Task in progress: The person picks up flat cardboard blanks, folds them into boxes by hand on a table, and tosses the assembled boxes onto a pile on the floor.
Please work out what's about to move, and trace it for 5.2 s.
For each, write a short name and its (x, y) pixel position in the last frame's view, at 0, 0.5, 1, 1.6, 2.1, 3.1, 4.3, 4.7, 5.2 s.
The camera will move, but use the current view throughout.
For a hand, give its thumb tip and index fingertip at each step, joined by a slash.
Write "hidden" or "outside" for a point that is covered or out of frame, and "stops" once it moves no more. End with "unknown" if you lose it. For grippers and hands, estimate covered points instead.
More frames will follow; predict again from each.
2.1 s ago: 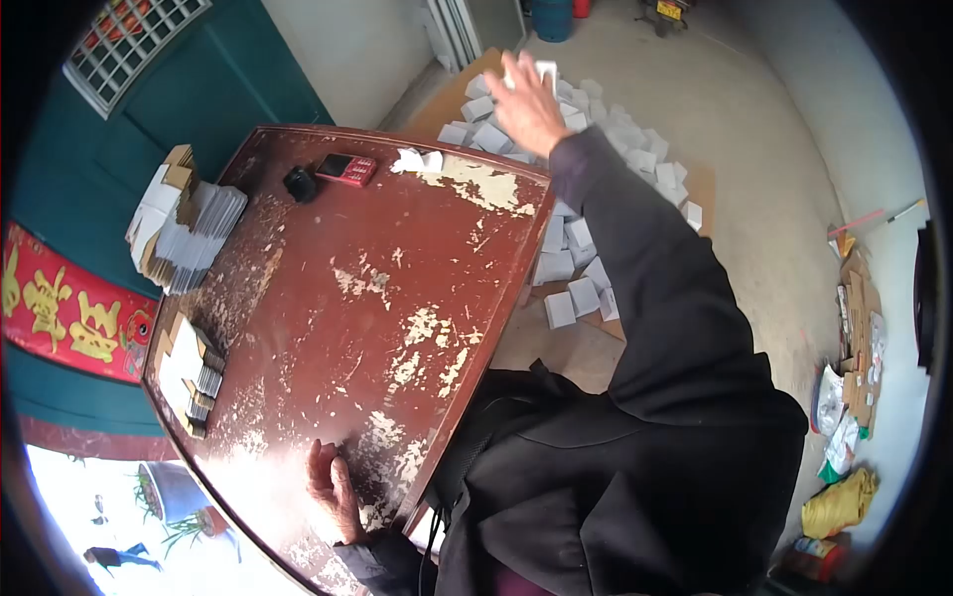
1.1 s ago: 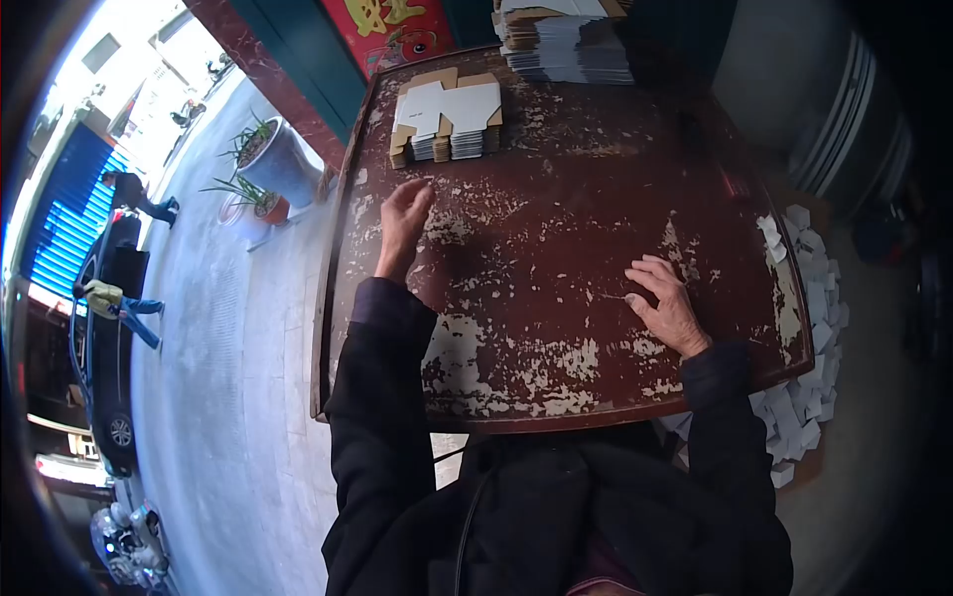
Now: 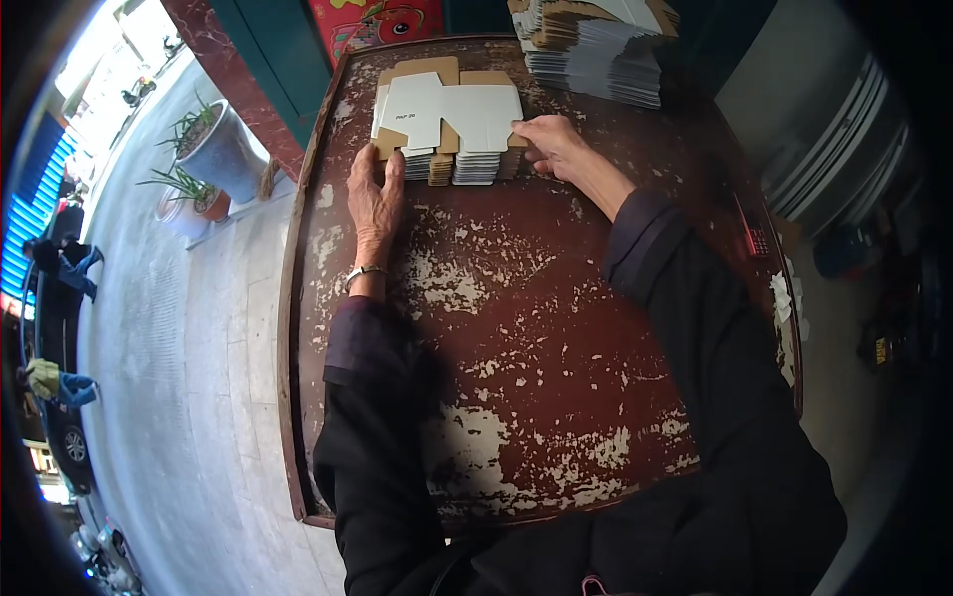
small bunch of flat cardboard blanks: (447, 113) (442, 111) (441, 134) (474, 382) (483, 437) (513, 470) stops
white and brown folding cardboard box: hidden hidden hidden hidden hidden (473, 375) (575, 376) (596, 400) (600, 417)
left hand: (399, 158)/(370, 147) (389, 159)/(371, 152) (366, 184)/(359, 177) (389, 400)/(373, 378) (401, 394)/(371, 371) (392, 386)/(367, 362) (532, 412)/(493, 380) (610, 399)/(609, 361) (607, 408)/(596, 377)
right hand: (511, 124)/(515, 138) (503, 122)/(507, 128) (500, 152)/(504, 156) (542, 370)/(545, 374) (551, 401)/(549, 392) (556, 406)/(552, 398) (651, 384)/(635, 354) (666, 400)/(652, 379) (676, 409)/(665, 370)

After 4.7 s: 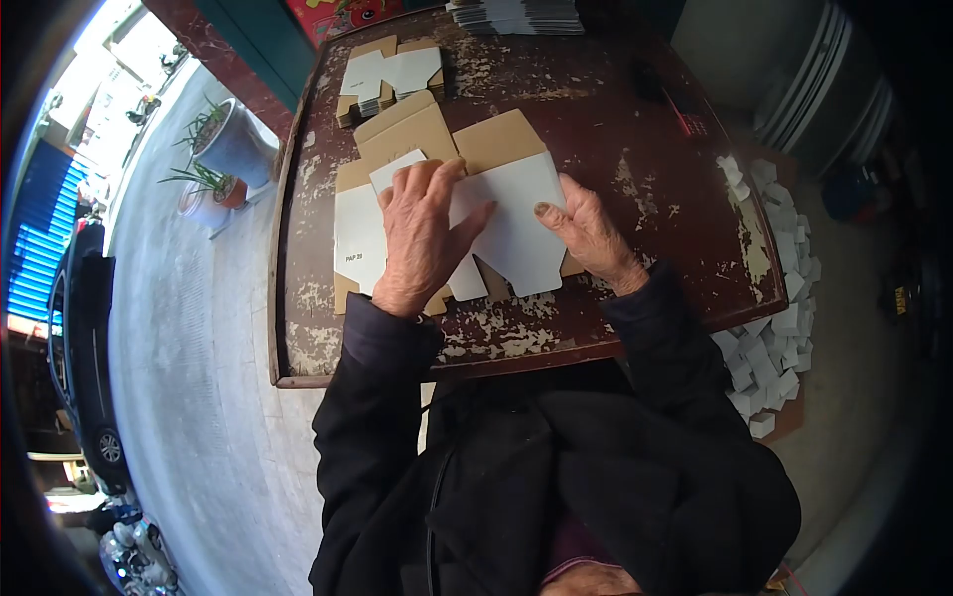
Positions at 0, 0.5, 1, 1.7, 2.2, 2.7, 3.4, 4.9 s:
white and brown folding cardboard box: (468, 207) (477, 226) (497, 255) (506, 275) (486, 277) (478, 277) (490, 283) (512, 306)
left hand: (488, 213)/(462, 167) (493, 227)/(471, 194) (507, 265)/(489, 240) (504, 315)/(489, 298) (474, 290)/(476, 253) (426, 257)/(408, 210) (449, 300)/(462, 249) (466, 271)/(469, 263)
right hand: (540, 209)/(526, 195) (549, 213)/(532, 181) (540, 223)/(537, 160) (557, 267)/(518, 175) (512, 224)/(526, 185) (518, 237)/(531, 188) (528, 256)/(530, 198) (548, 357)/(555, 243)

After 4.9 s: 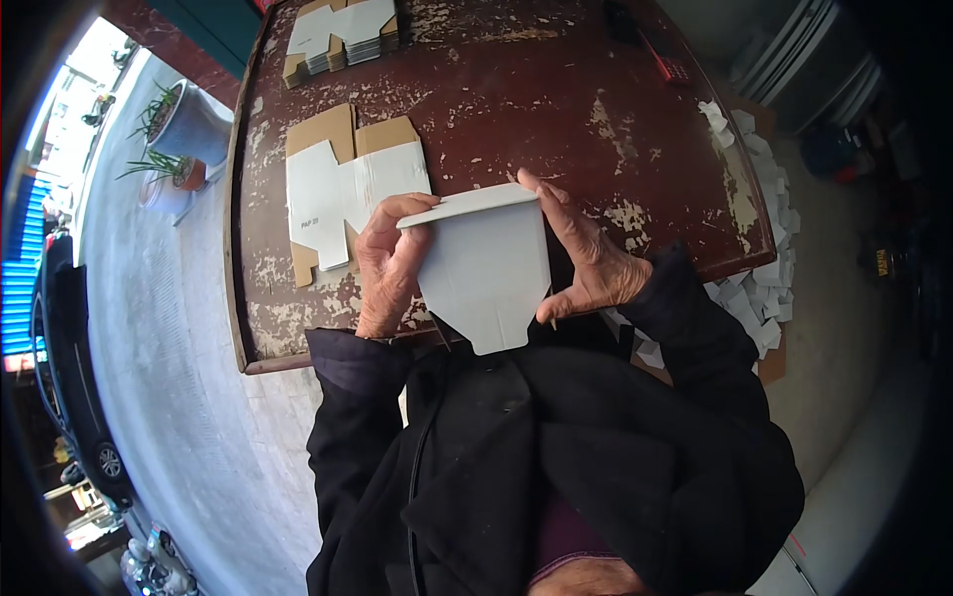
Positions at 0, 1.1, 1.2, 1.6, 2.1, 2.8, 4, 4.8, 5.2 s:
white and brown folding cardboard box: (482, 264) (513, 244) (519, 231) (509, 219) (481, 187) (501, 223) stops
left hand: (427, 228)/(431, 219) (441, 166)/(456, 163) (444, 169)/(457, 163) (411, 192)/(408, 163) (462, 426)/(511, 377) outside (486, 377)/(496, 260) (485, 269)/(477, 224) (486, 271)/(469, 227)
right hand: (528, 318)/(529, 190) (550, 205)/(555, 185) (547, 179)/(555, 174) (537, 169)/(555, 183) (527, 171)/(543, 180) (529, 176)/(541, 189) (528, 172)/(552, 183) (535, 175)/(551, 189) (559, 171)/(532, 179)

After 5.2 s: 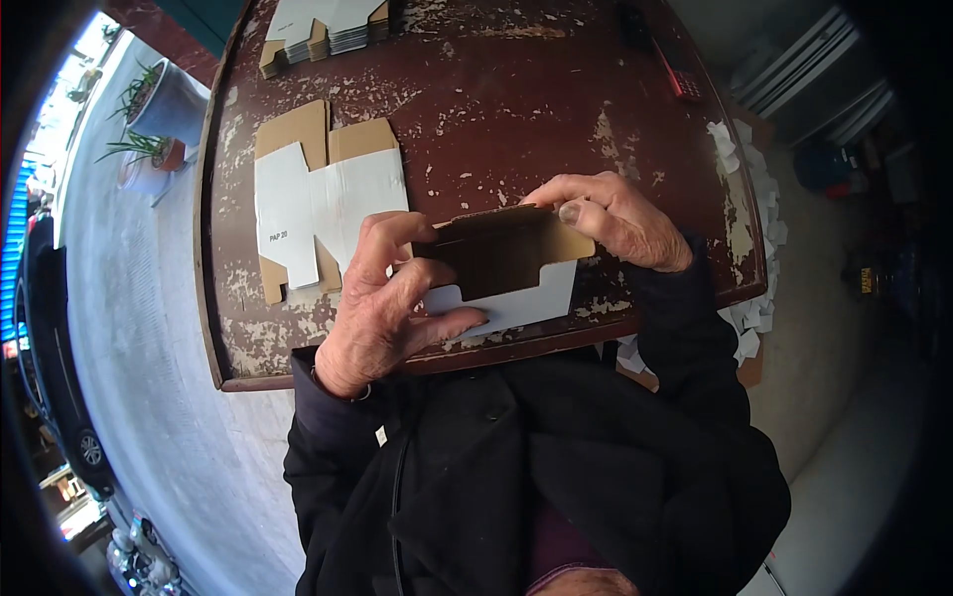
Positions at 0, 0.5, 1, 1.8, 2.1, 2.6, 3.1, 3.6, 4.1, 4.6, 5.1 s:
white and brown folding cardboard box: (497, 270) (499, 273) (493, 271) (491, 273) (494, 275) (492, 274) (490, 282) (493, 286) stops
left hand: (474, 318)/(458, 274) (486, 295)/(457, 251) (480, 289)/(437, 201) (479, 290)/(412, 213) (481, 310)/(434, 247) (487, 317)/(458, 262) (482, 306)/(471, 273) (455, 298)/(452, 277) (465, 292)/(468, 263) (457, 294)/(468, 256) (446, 290)/(442, 249)
right hand: (564, 214)/(531, 215) (557, 218)/(529, 217) (530, 252)/(518, 210) (501, 251)/(527, 224) (496, 235)/(522, 216) (484, 229)/(520, 219) (488, 244)/(483, 193) (511, 310)/(480, 260) (506, 292)/(471, 234) (509, 269)/(478, 217) (499, 276)/(478, 223)

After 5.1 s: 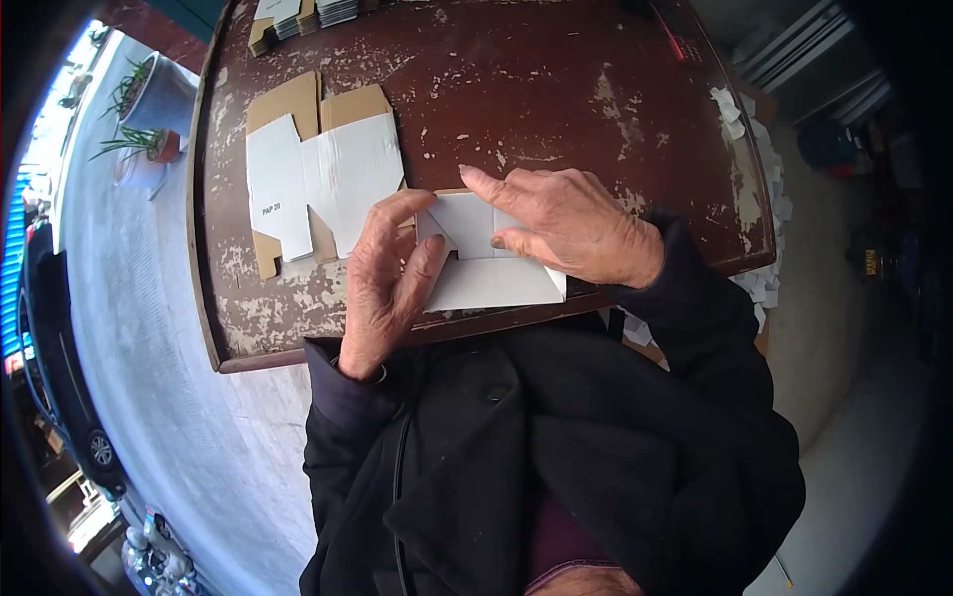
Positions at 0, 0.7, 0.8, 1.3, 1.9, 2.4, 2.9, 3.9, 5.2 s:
white and brown folding cardboard box: (490, 250) (480, 237) (480, 237) (478, 238) (478, 236) (478, 238) (476, 236) (475, 239) (471, 247)
left hand: (443, 251)/(438, 207) (489, 281)/(404, 177) (484, 275)/(406, 176) (441, 273)/(392, 173) (435, 259)/(400, 181) (427, 251)/(400, 180) (419, 229)/(402, 167) (406, 215)/(417, 173) (392, 201)/(419, 179)
right hand: (499, 236)/(475, 180) (503, 235)/(489, 151) (503, 233)/(489, 146) (511, 231)/(484, 141) (501, 222)/(476, 138) (499, 209)/(472, 143) (499, 199)/(470, 146) (489, 194)/(468, 141) (487, 199)/(478, 134)

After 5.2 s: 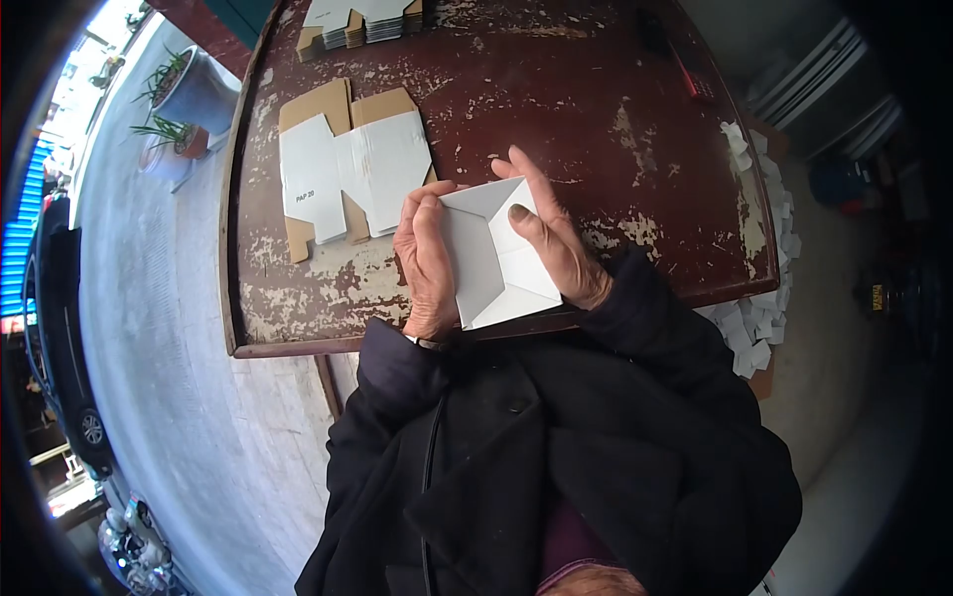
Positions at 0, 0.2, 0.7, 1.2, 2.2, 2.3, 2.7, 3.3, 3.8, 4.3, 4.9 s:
white and brown folding cardboard box: (497, 252) (499, 247) (508, 243) (506, 244) (493, 241) (483, 236) (460, 232) (445, 238) (475, 264) (517, 306) (523, 308)
left hand: (429, 203)/(454, 187) (440, 207)/(444, 181) (527, 317)/(492, 193) (531, 321)/(489, 194) (493, 308)/(480, 171) (486, 309)/(450, 172) (479, 305)/(377, 184) (465, 325)/(343, 195) (486, 372)/(365, 209) (525, 405)/(437, 241) (526, 410)/(458, 237)
right hand: (515, 207)/(509, 152) (519, 198)/(507, 154) (527, 197)/(505, 166) (525, 202)/(500, 174) (533, 192)/(515, 164) (533, 195)/(518, 171) (530, 217)/(500, 206) (591, 231)/(493, 212) (543, 220)/(482, 203) (569, 308)/(495, 231) (623, 314)/(525, 230)

